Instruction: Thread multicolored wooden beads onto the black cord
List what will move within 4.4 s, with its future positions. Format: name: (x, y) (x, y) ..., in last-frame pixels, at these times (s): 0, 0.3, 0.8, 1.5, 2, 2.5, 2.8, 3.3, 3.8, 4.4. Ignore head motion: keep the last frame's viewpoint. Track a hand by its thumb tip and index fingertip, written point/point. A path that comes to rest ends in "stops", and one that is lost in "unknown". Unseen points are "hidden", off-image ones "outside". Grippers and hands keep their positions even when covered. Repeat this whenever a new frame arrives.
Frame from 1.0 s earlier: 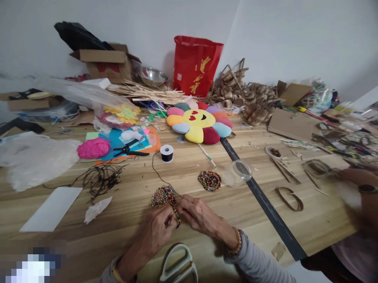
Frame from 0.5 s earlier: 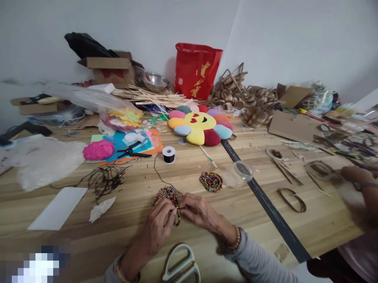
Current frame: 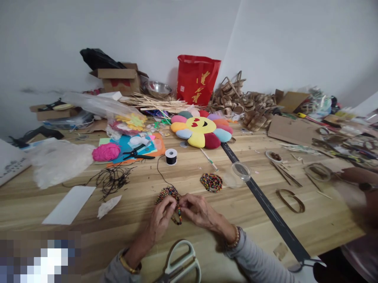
left hand: (175, 204)/(176, 211) (176, 206)/(177, 214) (176, 207)/(177, 214) (182, 211)/(178, 207) (182, 217)/(179, 214) (185, 215)/(180, 214) (183, 215)/(178, 215) (182, 212)/(180, 214) (180, 207)/(178, 210) (180, 210)/(183, 215)
right hand: (182, 209)/(181, 209) (179, 209)/(179, 210) (179, 209)/(179, 210) (181, 205)/(182, 206) (182, 208)/(184, 212) (181, 208)/(182, 212) (181, 209)/(183, 214) (181, 205)/(183, 211) (182, 209)/(183, 206) (182, 213)/(185, 218)

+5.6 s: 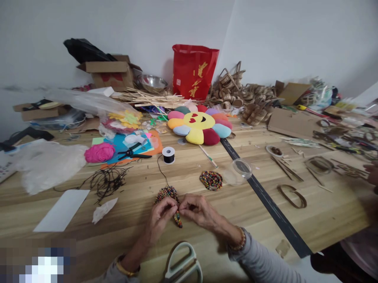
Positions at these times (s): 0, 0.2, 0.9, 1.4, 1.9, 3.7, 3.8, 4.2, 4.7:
left hand: (177, 207)/(176, 212) (177, 208)/(177, 214) (179, 212)/(178, 210) stops
right hand: (181, 212)/(182, 216) (181, 213)/(183, 218) (182, 209)/(182, 211) (181, 211)/(179, 210) (181, 214)/(180, 216) (183, 211)/(172, 210) (183, 214)/(172, 215) (185, 211)/(181, 217) (183, 215)/(181, 216)

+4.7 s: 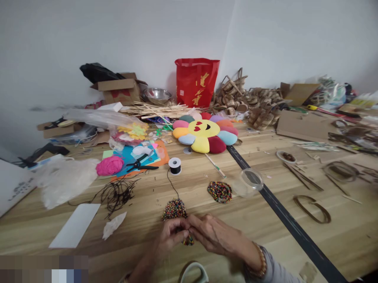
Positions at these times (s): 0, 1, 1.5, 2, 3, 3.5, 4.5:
multicolored wooden bead bracelet: (188, 239) (185, 247) (184, 238) (187, 242) (186, 232) (187, 236) (173, 236)
white-handled scissors: (194, 275) (194, 275) (194, 275) (194, 275) (194, 275) (194, 275) outside
left hand: (190, 234)/(189, 236) (191, 236)/(188, 239) (189, 226)/(186, 236) (187, 230)/(187, 240) (193, 242)/(188, 234) (188, 241)/(188, 235) (174, 226)/(175, 220)
right hand: (193, 233)/(190, 234) (193, 234)/(191, 233) (192, 228)/(188, 226) (193, 235)/(195, 243) (192, 231)/(190, 235) (191, 230)/(190, 231) outside

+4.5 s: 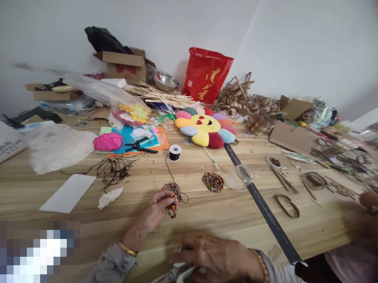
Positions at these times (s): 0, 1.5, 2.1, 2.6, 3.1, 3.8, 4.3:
white-handled scissors: (177, 271) (193, 218) (193, 218) (193, 217) (194, 213) (189, 211) (191, 214)
right hand: (190, 282)/(176, 266) (188, 235)/(187, 213) (187, 230)/(185, 214) (189, 225)/(185, 214) (198, 223)/(193, 207) (190, 220)/(185, 205) (192, 224)/(187, 208)

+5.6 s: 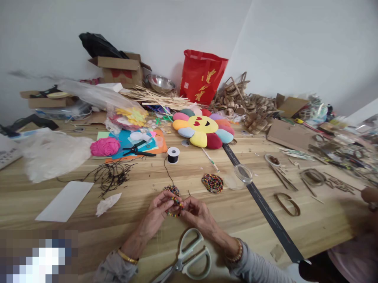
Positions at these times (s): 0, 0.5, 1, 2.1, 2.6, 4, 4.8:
multicolored wooden bead bracelet: (175, 208) (207, 185) (212, 182) stops
length of black cord: (170, 177) (170, 177) (170, 177) (175, 179) (171, 184) (173, 183) (175, 197)
left hand: (175, 202)/(174, 198) (173, 198)/(173, 197) (165, 191)/(163, 189) (164, 188)/(165, 185) (170, 172)/(173, 175) (177, 185)/(175, 191) (179, 200)/(176, 209)
right hand: (181, 211)/(182, 211) (207, 186)/(205, 184) (197, 189)/(195, 190) (176, 176)/(175, 178) (177, 208)/(174, 209) (177, 158)/(177, 142) (177, 152)/(176, 145)

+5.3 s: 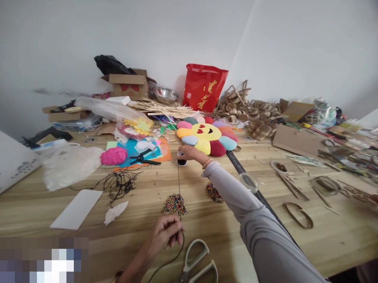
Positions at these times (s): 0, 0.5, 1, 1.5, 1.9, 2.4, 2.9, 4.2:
length of black cord: (181, 216) (184, 222) (190, 216) (194, 215) (188, 191) (188, 182) (213, 187) (208, 207)
left hand: (184, 224)/(182, 235) (188, 231)/(184, 244) (194, 235)/(195, 239) (199, 236)/(200, 238) (182, 201)/(187, 200) (179, 178)/(178, 182) (176, 178)/(175, 181) (214, 207)/(208, 211)
right hand: (179, 158)/(180, 153) (179, 155)/(181, 148) (184, 168)/(178, 163) (188, 193)/(186, 187) (186, 187)/(187, 193) (199, 189)/(197, 198) (273, 209)/(265, 217) (209, 201)/(210, 204)

